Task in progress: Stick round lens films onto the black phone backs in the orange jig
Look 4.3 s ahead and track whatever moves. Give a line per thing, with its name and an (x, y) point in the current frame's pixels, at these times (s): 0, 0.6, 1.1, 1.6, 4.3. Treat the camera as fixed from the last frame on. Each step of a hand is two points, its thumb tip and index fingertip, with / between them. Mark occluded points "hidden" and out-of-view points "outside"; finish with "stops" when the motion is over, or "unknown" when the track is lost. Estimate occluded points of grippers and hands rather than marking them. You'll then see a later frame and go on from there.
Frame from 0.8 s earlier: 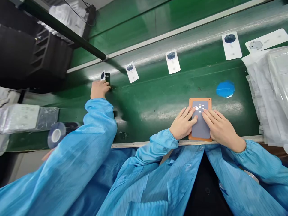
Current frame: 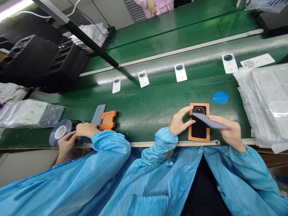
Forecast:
white phone back cover: (211, 121) (224, 87) (204, 62) (242, 55) (242, 55)
white phone back cover: (230, 63) (230, 63) (230, 63) (234, 57) (188, 82)
left hand: (195, 122)/(195, 110) (206, 96)/(200, 98) (191, 83)/(190, 83) (193, 83)/(193, 84) (191, 80)/(188, 79)
right hand: (217, 124)/(209, 120) (210, 97)/(215, 94) (210, 69)/(215, 68) (232, 61)/(243, 56) (272, 93)/(279, 84)

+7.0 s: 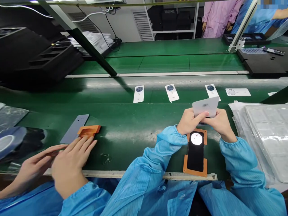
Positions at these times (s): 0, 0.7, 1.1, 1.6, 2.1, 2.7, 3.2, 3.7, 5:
white phone back cover: (206, 107) (198, 108) (197, 108) (204, 108) (206, 109) (191, 126) (194, 145) (195, 148) (223, 96)
left hand: (208, 112)/(208, 114) (204, 108)/(206, 106) (203, 108)/(206, 105) (208, 113)/(210, 105) (211, 115)/(212, 107) (190, 137)/(194, 131) (190, 149)/(197, 144) (190, 149)/(195, 144) (208, 109)/(202, 108)
right hand: (196, 117)/(201, 115) (212, 107)/(209, 109) (210, 108)/(209, 108) (212, 108)/(210, 108) (213, 108)/(211, 110) (221, 132)/(221, 129) (208, 152)/(201, 148) (204, 151)/(199, 139) (207, 110)/(211, 107)

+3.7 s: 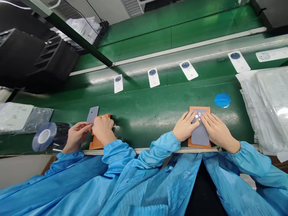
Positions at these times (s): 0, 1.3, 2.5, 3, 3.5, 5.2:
white phone back cover: (200, 127) (229, 67) (236, 57) stops
white phone back cover: (238, 61) (238, 61) (238, 61) (246, 55) (252, 50) (173, 88)
left hand: (193, 127)/(198, 122) (207, 81)/(200, 82) (192, 76)/(192, 77) (192, 76)/(192, 77) (192, 74)/(193, 75) (177, 94)/(177, 94)
right hand: (207, 127)/(201, 117) (206, 82)/(211, 79) unknown

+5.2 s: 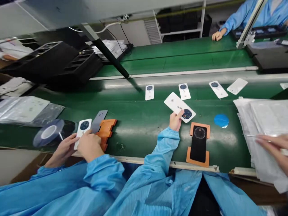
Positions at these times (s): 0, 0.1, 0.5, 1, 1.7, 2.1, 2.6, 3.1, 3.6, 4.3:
white phone back cover: (180, 107) (180, 110) (178, 111) (180, 112) (190, 121) (191, 121) (191, 121) (194, 123) (188, 131) (199, 143)
left hand: (182, 112)/(182, 112) (185, 113)/(184, 113) (183, 114)/(182, 114) (186, 116)/(185, 116) (190, 122)/(195, 120) (190, 122)/(195, 120) (191, 124)/(196, 119) (195, 126)/(197, 121) (191, 133)/(195, 128) (193, 142)/(198, 138)

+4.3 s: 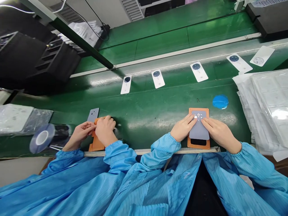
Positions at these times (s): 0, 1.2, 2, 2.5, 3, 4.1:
white phone back cover: (199, 125) (228, 99) (194, 71) stops
white phone back cover: (239, 63) (239, 63) (239, 63) (223, 64) (210, 65) (166, 110)
left hand: (193, 125)/(198, 120) (203, 112)/(198, 110) (179, 78)/(176, 78) (179, 77)/(179, 78) (180, 78)/(179, 78) (162, 103)/(157, 99)
right hand: (208, 126)/(201, 121) (222, 110)/(221, 108) (212, 62)/(216, 63) unknown

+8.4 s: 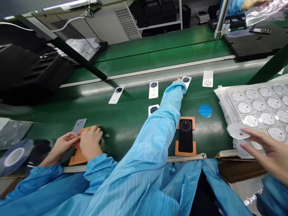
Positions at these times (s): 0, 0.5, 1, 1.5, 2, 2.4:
white phone back cover: hidden (187, 82) (189, 79) (191, 106) (185, 114) (181, 106)
round lens film: (238, 131) (185, 125) stops
right hand: (234, 143)/(233, 133) (187, 121)/(192, 124) (193, 123)/(193, 119) (191, 116)/(193, 116) (183, 122)/(185, 123) (191, 110)/(192, 109)

